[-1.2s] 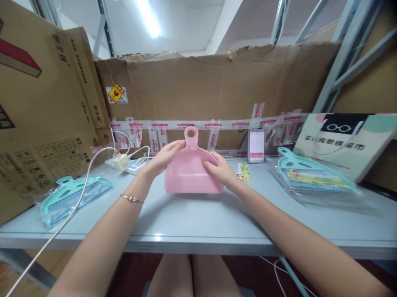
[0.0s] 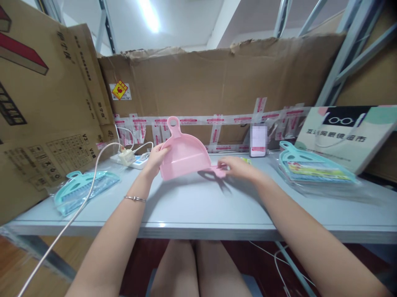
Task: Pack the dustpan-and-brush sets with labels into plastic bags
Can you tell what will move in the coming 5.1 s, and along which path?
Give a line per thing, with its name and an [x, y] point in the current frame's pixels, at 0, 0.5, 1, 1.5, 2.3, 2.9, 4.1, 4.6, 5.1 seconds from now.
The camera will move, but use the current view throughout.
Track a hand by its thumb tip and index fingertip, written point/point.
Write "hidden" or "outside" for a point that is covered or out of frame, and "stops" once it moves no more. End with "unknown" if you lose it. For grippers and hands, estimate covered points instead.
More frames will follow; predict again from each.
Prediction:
pink dustpan: [184, 155] [183, 161] [190, 166] [193, 170] [188, 168] [187, 166] [191, 157] [188, 154] [192, 154]
pink brush: [214, 171] [216, 151] [191, 162] [193, 164] [189, 163] [188, 161] [191, 153] stops
green and yellow paper label: [244, 161] [244, 161] [244, 161] [244, 161] [245, 166] [244, 168] [202, 157] [195, 157] [197, 158]
left hand: [174, 148]/[173, 147] [181, 153]/[183, 145] [184, 148]/[189, 149] [192, 155]/[192, 153] [187, 155]/[186, 153] [184, 152]/[183, 151] [197, 159]/[192, 151] [182, 146]/[182, 148] [193, 159]/[186, 151]
right hand: [222, 171]/[219, 171] [222, 136]/[221, 138] [198, 147]/[196, 151] [195, 149]/[196, 157] [235, 154]/[243, 154] [236, 164]/[241, 158] [199, 152]/[204, 147] [195, 153]/[197, 149] [197, 157]/[210, 148]

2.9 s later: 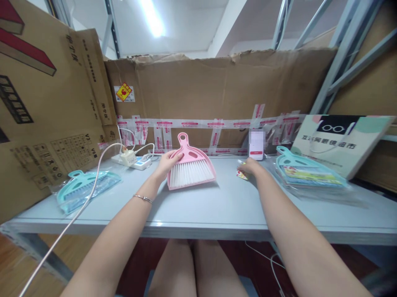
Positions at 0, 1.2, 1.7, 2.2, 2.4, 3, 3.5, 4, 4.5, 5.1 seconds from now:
pink dustpan: [189, 167] [193, 159] [191, 156] [193, 156] [194, 153] [197, 168] [192, 175] [203, 170] [202, 170] [207, 166]
pink brush: [189, 163] [192, 155] [189, 153] [191, 153] [192, 151] [195, 166] [191, 172] [202, 167] [201, 166] [205, 163]
green and yellow paper label: [243, 171] [204, 159] [197, 158] [200, 160] [199, 155] [199, 167] [193, 166] [203, 160] [203, 157] [207, 158]
clear plastic bag: hidden hidden hidden hidden hidden hidden hidden [105, 111] [184, 131] [194, 140]
left hand: [185, 154]/[185, 152] [198, 160]/[193, 153] [184, 148]/[183, 150] [194, 161]/[187, 153] [192, 156]/[188, 148] [119, 126]/[120, 127] unknown
right hand: [235, 167]/[240, 161] [199, 155]/[204, 149] [196, 155]/[197, 151] [198, 158]/[210, 150] [202, 150]/[207, 150] [203, 163]/[202, 160] [199, 165]/[197, 165] [208, 159]/[208, 160] [209, 158]/[207, 161] [214, 158]/[215, 159]

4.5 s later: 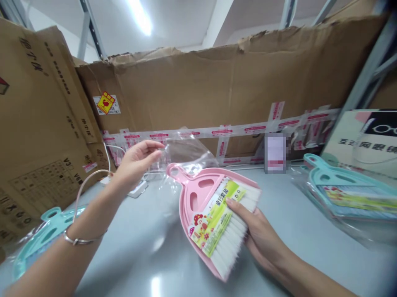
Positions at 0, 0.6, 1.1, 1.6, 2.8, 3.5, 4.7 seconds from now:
pink dustpan: [214, 214] [219, 201] [211, 201] [209, 199] [211, 187] [213, 185] [212, 190]
pink brush: [212, 208] [216, 195] [209, 195] [207, 192] [209, 183] [211, 179] [210, 186]
green and yellow paper label: [218, 216] [222, 203] [208, 198] [207, 197] [211, 193] [215, 196] [214, 211]
clear plastic bag: [183, 155] [198, 164] [192, 171] [201, 181] [211, 191] [213, 199] [214, 197]
left hand: [164, 153]/[164, 149] [182, 179]/[196, 181] [202, 208]/[191, 191] [197, 207]/[194, 194] [202, 210]/[199, 192] [204, 237]/[193, 183] [198, 215]/[199, 197]
right hand: [224, 199]/[219, 195] [229, 194]/[228, 186] [225, 193]/[220, 193] [231, 191]/[223, 194] [232, 198]/[231, 197] [236, 198]/[240, 202] [231, 205]/[227, 189]

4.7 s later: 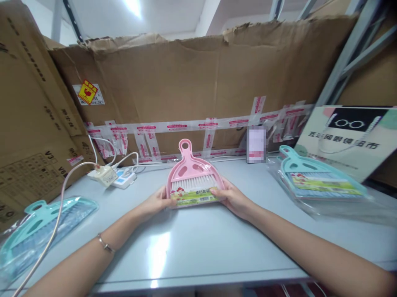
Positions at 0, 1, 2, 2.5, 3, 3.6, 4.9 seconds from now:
pink dustpan: [194, 179] [184, 172] hidden hidden [182, 177] [176, 185] [143, 205]
pink brush: [193, 176] [183, 173] hidden hidden [183, 182] [178, 190] [191, 194]
green and yellow paper label: [195, 197] [187, 199] hidden hidden [228, 177] [236, 204] hidden
clear plastic bag: [195, 186] [186, 195] [33, 148] [11, 232] stops
left hand: [181, 202]/[183, 186] [172, 178]/[164, 173] outside [119, 164]/[116, 157] [167, 172]/[167, 168] [172, 200]/[163, 178] [203, 224]/[202, 206]
right hand: [209, 192]/[208, 179] [200, 186]/[205, 186] unknown

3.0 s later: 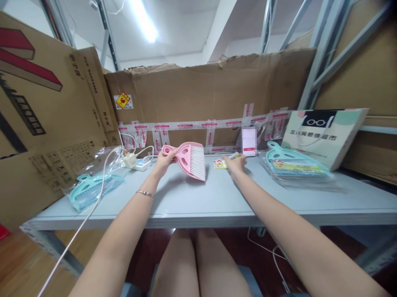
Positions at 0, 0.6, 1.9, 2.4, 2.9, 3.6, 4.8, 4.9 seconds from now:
teal dustpan: [293, 161] [293, 161] [293, 161] [293, 161] [288, 161] [220, 156] [194, 153] [194, 154]
teal brush: [291, 158] [291, 158] [291, 158] [291, 158] [286, 157] [218, 153] [193, 153] [193, 153]
pink dustpan: [189, 159] [185, 161] [161, 175] [161, 174] [167, 169] [169, 172] stops
pink brush: [190, 159] [187, 159] [195, 170] [203, 166] stops
green and yellow paper label: [225, 162] [223, 162] hidden [231, 168] [231, 168] [231, 168] hidden hidden
green and yellow paper label: [298, 167] [298, 167] [298, 167] [298, 167] [293, 168] [227, 157] hidden hidden
clear plastic bag: [296, 168] [296, 168] [296, 168] [296, 168] [291, 166] [227, 158] [200, 155] [199, 155]
left hand: [180, 149]/[179, 150] [183, 159]/[178, 149] [203, 189]/[203, 180] [172, 182]/[170, 176] [188, 169]/[184, 165] [209, 149]/[209, 156] [180, 144]/[180, 146] [180, 144]/[181, 147]
right hand: [220, 154]/[233, 147] [185, 158]/[183, 157] unknown

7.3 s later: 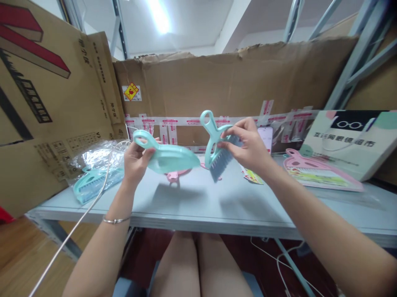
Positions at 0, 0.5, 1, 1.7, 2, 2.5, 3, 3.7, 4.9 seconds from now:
teal dustpan: [169, 157] [178, 160] [183, 164] [187, 163] stops
teal brush: [218, 148] [208, 163] [214, 163] [214, 163] [214, 163] [214, 163] hidden hidden hidden
pink dustpan-and-brush set with label: [320, 173] [320, 173] [320, 173] [317, 172] [294, 163] [250, 148] [204, 151] [206, 162] [213, 161]
clear plastic bag: [326, 182] [326, 182] [326, 182] [323, 181] [303, 172] [261, 151] [211, 151] [208, 152] [102, 147]
left hand: [157, 146]/[153, 143] [171, 162]/[177, 160] [169, 166]/[178, 163] [167, 161]/[175, 159] [168, 160]/[176, 160] [191, 141]/[194, 145] [182, 144]/[180, 149] [168, 128]/[169, 134] [156, 139]/[151, 134]
right hand: [217, 141]/[220, 139] [215, 166]/[213, 167] [267, 197]/[279, 186] [308, 184]/[314, 177] unknown

